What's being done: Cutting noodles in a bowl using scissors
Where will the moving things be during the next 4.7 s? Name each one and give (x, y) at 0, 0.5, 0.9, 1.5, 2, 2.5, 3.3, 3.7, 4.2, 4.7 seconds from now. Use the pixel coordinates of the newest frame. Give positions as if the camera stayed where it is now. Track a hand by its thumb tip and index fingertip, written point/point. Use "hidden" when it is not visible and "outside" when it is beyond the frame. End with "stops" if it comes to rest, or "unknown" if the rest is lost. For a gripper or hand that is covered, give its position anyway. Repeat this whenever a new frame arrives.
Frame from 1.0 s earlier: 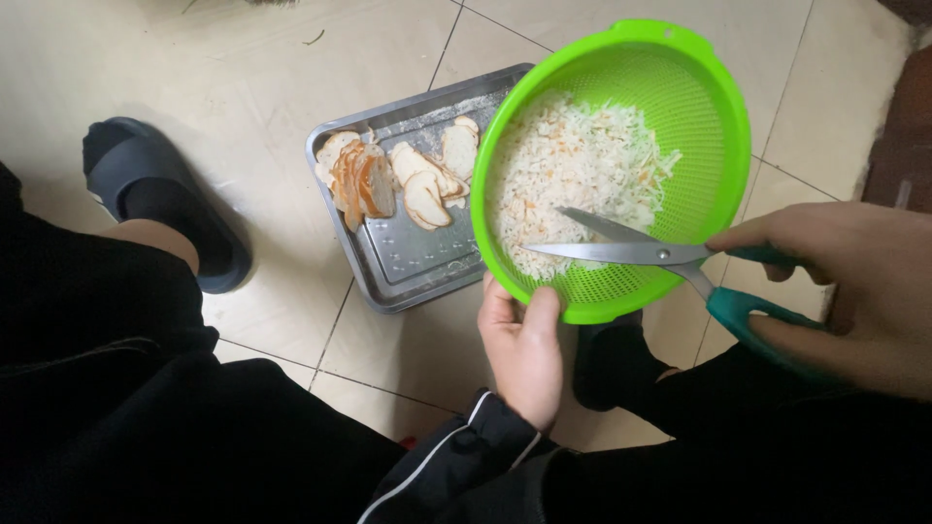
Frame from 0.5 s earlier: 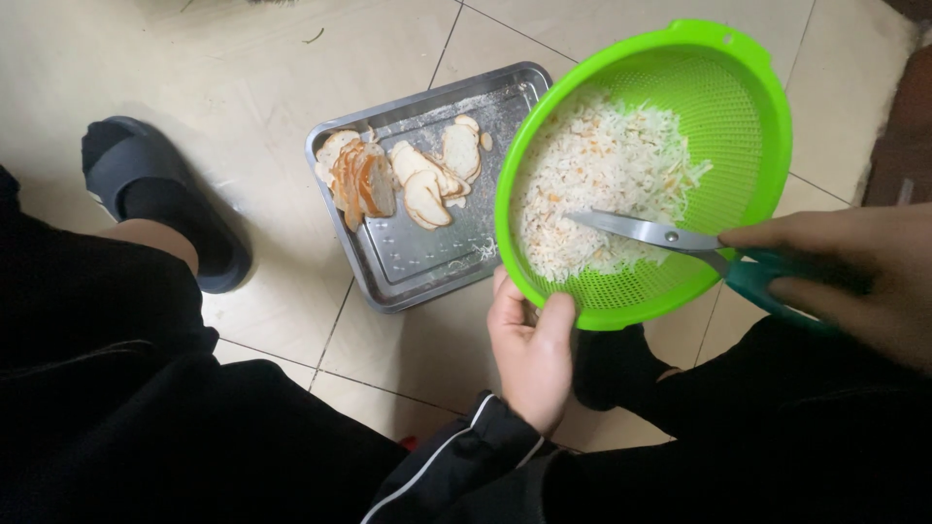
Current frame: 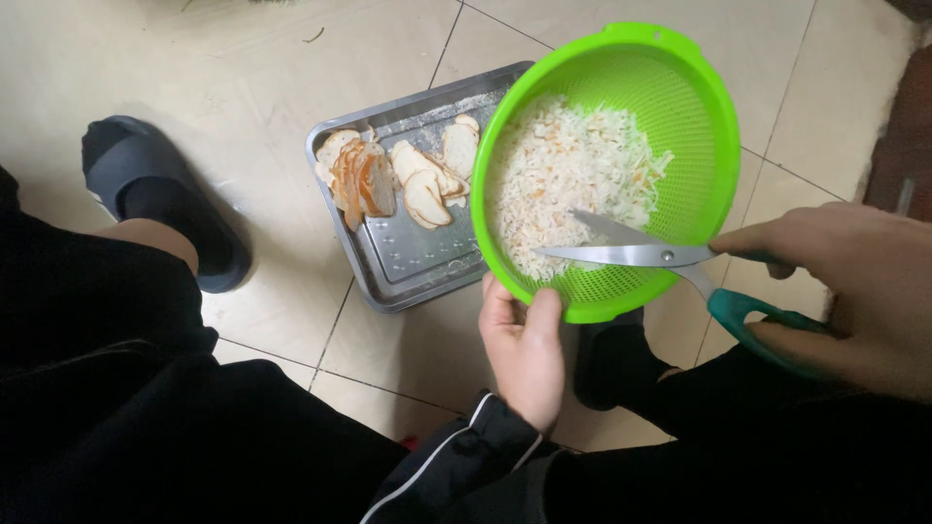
green plastic colander of noodles: (606, 172) (620, 173) (584, 170) (592, 168) (585, 162) (598, 164) (571, 165) (563, 186) (560, 208) (531, 152)
teal-handled scissors: (690, 262) (697, 249) (695, 268) (696, 244) (725, 199) (684, 242) (692, 245) (672, 231) (640, 248) (640, 248)
left hand: (549, 301)/(548, 278) (554, 303)/(554, 275) (542, 299)/(539, 283) (542, 300)/(541, 274) (538, 300)/(535, 270) (543, 302)/(541, 274) (534, 292)/(539, 277) (528, 288)/(535, 282) (515, 274)/(512, 284) (498, 207)/(497, 216)
right hand: (770, 342)/(725, 250) (787, 298)/(732, 246) (780, 338)/(728, 257) (784, 295)/(728, 240) (781, 281)/(763, 197) (741, 333)/(725, 238) (759, 311)/(722, 243) (732, 284)/(712, 236) (738, 284)/(741, 222) unknown

